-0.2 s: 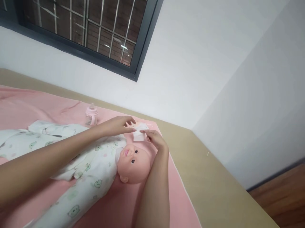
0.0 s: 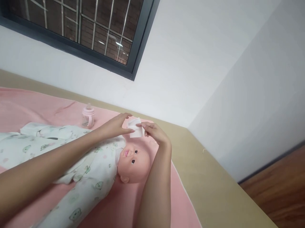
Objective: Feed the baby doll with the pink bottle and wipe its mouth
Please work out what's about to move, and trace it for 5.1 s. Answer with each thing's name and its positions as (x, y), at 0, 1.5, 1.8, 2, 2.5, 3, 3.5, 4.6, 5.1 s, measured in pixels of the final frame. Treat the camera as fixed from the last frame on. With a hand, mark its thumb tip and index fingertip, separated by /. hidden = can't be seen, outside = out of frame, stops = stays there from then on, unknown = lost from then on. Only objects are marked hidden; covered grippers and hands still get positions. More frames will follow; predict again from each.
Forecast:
white tissue: (136, 128) (119, 151) (119, 148) (119, 146) (121, 146) (122, 149) (123, 148) (119, 146) (121, 146)
left hand: (135, 130)/(132, 118) (123, 156)/(117, 148) (123, 152)/(117, 145) (123, 149)/(116, 142) (126, 146)/(120, 145) (127, 149)/(124, 149) (128, 148)/(126, 148) (123, 149)/(118, 146) (126, 146)/(123, 146)
right hand: (141, 125)/(137, 127) (138, 137)/(137, 136) stops

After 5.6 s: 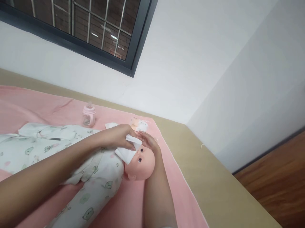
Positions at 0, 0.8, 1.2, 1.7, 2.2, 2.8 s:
white tissue: (130, 148) (129, 143) (126, 149) (126, 145) (129, 143) (127, 138)
left hand: (134, 149)/(132, 148) (133, 143)/(129, 143) (129, 152)/(126, 150) (130, 147)/(124, 143) (132, 144)/(126, 143) (132, 137)/(125, 137)

